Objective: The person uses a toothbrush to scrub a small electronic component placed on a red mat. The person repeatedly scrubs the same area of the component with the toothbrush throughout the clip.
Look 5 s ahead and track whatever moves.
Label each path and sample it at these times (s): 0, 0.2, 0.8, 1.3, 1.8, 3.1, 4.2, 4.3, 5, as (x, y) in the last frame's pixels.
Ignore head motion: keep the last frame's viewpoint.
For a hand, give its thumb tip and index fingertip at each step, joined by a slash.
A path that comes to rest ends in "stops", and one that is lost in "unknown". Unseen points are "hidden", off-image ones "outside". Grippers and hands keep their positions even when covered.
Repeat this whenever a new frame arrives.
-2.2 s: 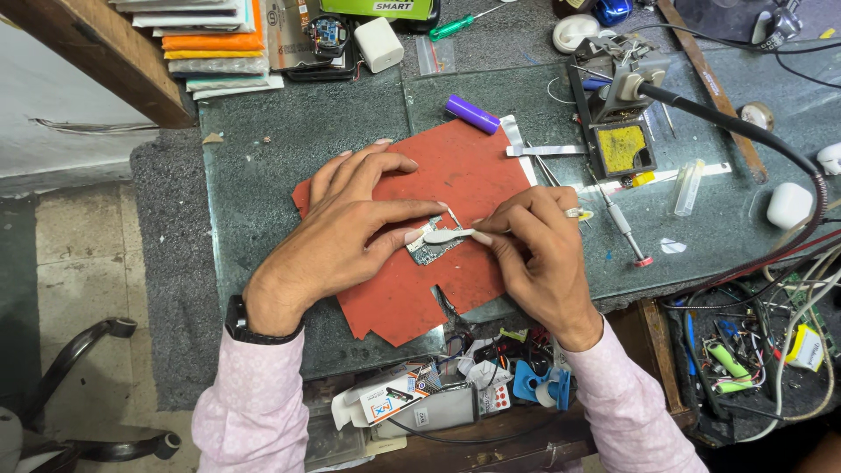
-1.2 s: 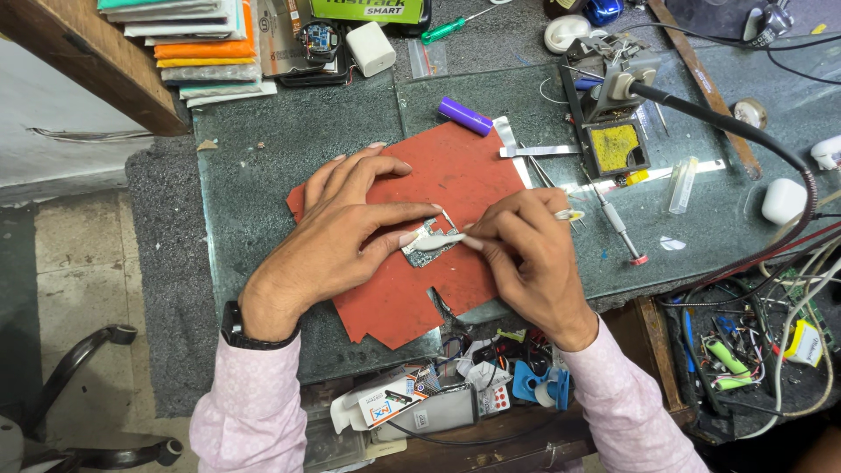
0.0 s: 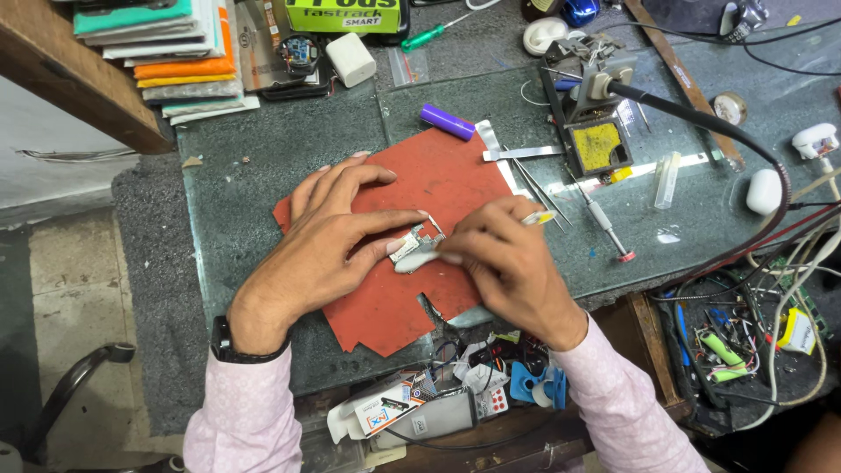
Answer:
white and yellow toothbrush: (447, 248) (465, 229) (438, 257) (454, 239) (458, 244) (466, 233) (470, 236) (468, 233) (461, 231)
right hand: (459, 252)/(446, 246) (473, 234)/(458, 229) (462, 256)/(445, 253) (469, 243)/(449, 235) (477, 244)/(455, 237) (479, 232)/(466, 230) (484, 241)/(459, 235) (485, 237)/(461, 230) (479, 236)/(464, 227)

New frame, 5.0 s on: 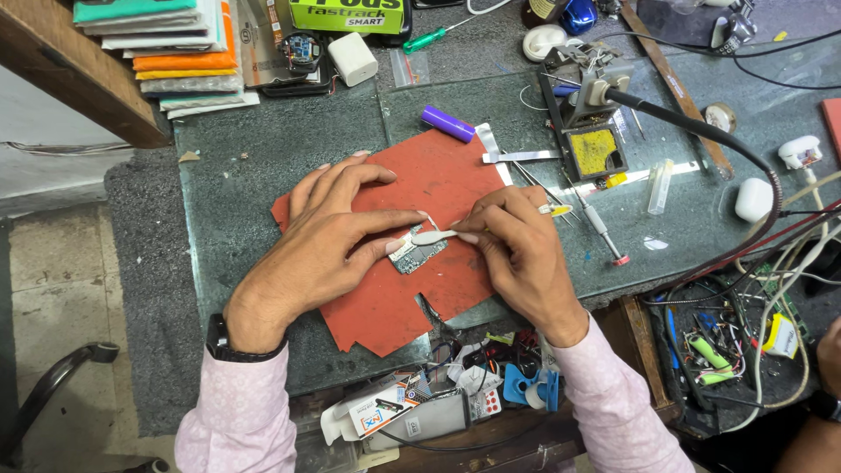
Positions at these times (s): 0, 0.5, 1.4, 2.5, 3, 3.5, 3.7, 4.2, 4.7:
white and yellow toothbrush: (465, 231) (472, 231) (476, 222) (480, 218) (481, 220) (476, 227) (477, 231) (484, 220) (492, 211)
left hand: (397, 248)/(417, 225) (396, 248)/(416, 222) (426, 262)/(429, 202) (445, 227)/(430, 210) (441, 225)/(430, 207) (454, 243)/(436, 221) (449, 246)/(432, 229) (458, 263)/(451, 181) (440, 241)/(442, 188)
right hand: (483, 236)/(469, 228) (479, 235)/(464, 226) (478, 223)/(474, 213) (478, 227)/(481, 209) (478, 229)/(479, 208) (479, 236)/(480, 215) (482, 236)/(480, 221) (487, 228)/(487, 208) (498, 215)/(498, 198)

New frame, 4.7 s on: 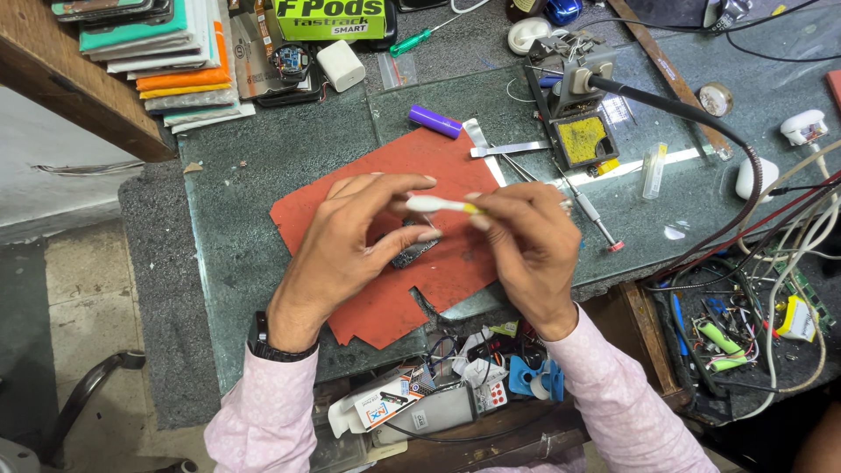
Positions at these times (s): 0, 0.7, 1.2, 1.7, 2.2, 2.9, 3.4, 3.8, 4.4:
white and yellow toothbrush: (473, 209) (495, 198) (481, 200) (459, 213) (445, 227) (442, 232) (443, 228) (443, 235) (448, 226)
small circuit board: (414, 244) (384, 244) (401, 230) (411, 240) (412, 244) stops
left hand: (424, 241)/(423, 189) (387, 214)/(373, 211) (402, 265)/(379, 205) (404, 281)/(391, 225) (410, 285)/(389, 230) (410, 288)/(403, 210) stops
right hand: (479, 213)/(478, 196) (492, 204)/(493, 185) (484, 206)/(479, 189) (473, 215)/(460, 204) (461, 229)/(447, 221) (472, 230)/(448, 224) (463, 234)/(447, 229) (454, 235)/(442, 231) (456, 228)/(449, 225)

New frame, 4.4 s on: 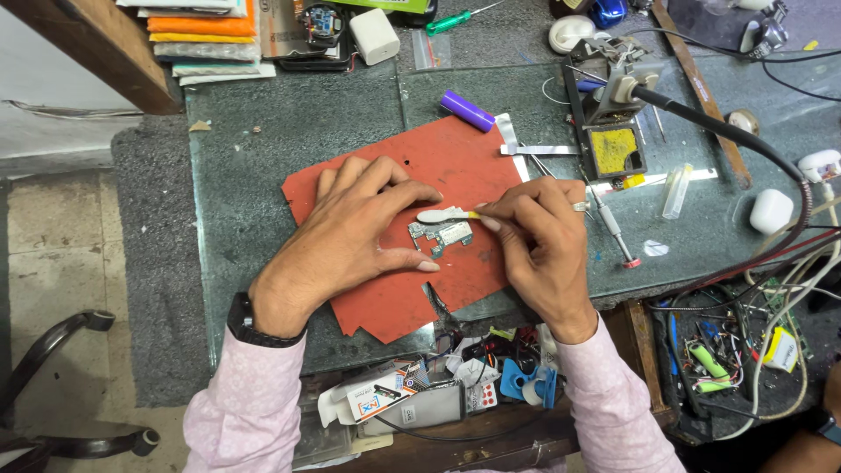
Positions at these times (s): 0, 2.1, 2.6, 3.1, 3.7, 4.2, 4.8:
white and yellow toothbrush: (480, 215) (487, 221) (484, 225) (485, 224) (496, 219) stops
right hand: (487, 218)/(481, 214) (490, 218)/(497, 216) (489, 221)/(496, 221) (489, 221)/(495, 219) (496, 221)/(503, 219) stops

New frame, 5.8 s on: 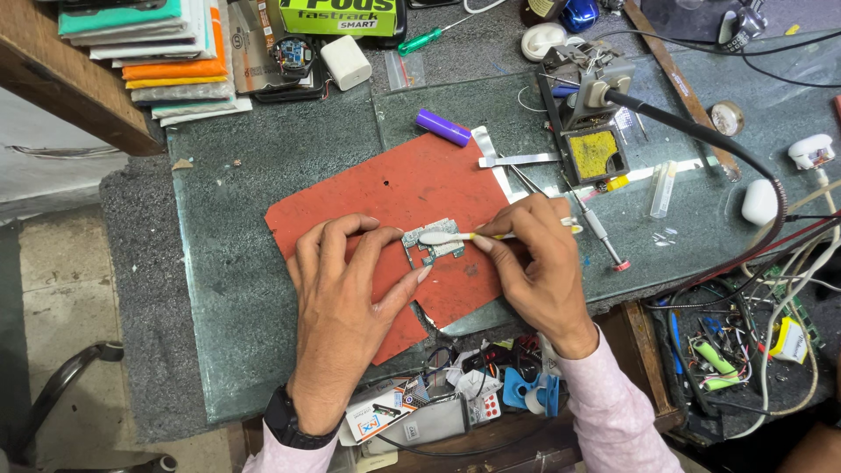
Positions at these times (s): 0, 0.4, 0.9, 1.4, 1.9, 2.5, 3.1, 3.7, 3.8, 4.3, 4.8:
white and yellow toothbrush: (481, 236) (498, 224) (493, 226) (488, 226) (478, 230) (457, 238) (462, 233) (459, 238) (463, 241) (457, 238) (469, 230)
left hand: (425, 279)/(395, 238) (423, 278)/(395, 237) (423, 278)/(395, 237) (424, 276)/(392, 235) (423, 276)/(390, 239) (422, 275)/(386, 235) (423, 275)/(391, 231) (421, 276)/(386, 235) (422, 276)/(387, 234) (422, 276)/(384, 228) (422, 275)/(389, 221)
right hand: (487, 236)/(491, 232) (492, 230)/(497, 228) (490, 232)/(493, 230) (484, 231)/(486, 232) (477, 236)/(478, 236) (465, 243)/(464, 243) (470, 236)/(469, 238) (467, 240)/(466, 241) (468, 241)/(466, 243) (463, 241)/(462, 241) (475, 234)/(475, 231)

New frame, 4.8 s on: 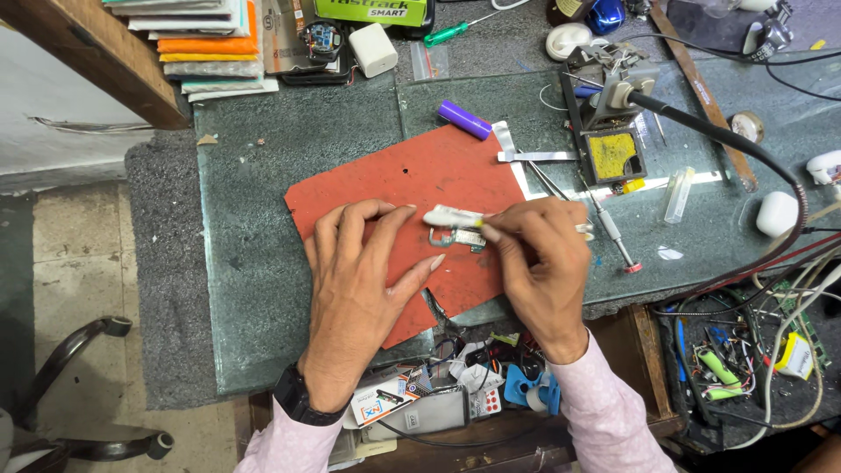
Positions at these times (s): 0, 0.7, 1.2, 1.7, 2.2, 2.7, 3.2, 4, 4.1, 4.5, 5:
white and yellow toothbrush: (486, 223) (491, 220) (476, 221) (471, 228) (499, 214) (515, 211) (485, 220) (485, 217) (496, 211) (509, 208) (491, 211)
small circuit board: (456, 227) (448, 219) (442, 213) (437, 220) (449, 221) (455, 218) (452, 215) stops
left hand: (436, 266)/(407, 210) (435, 266)/(423, 238) (438, 268)/(425, 237) (434, 269)/(423, 242) (440, 262)/(429, 242) (445, 260)/(434, 239) (440, 261)/(432, 241) stops
right hand: (492, 227)/(492, 224) (493, 223)/(493, 217) (486, 224)/(484, 219) (489, 228)/(485, 222) (507, 222)/(500, 217) (514, 218)/(512, 212) (503, 223)/(502, 217) (500, 223)/(498, 217) (502, 220)/(500, 215) (507, 219)/(502, 213) (497, 224)/(486, 213)

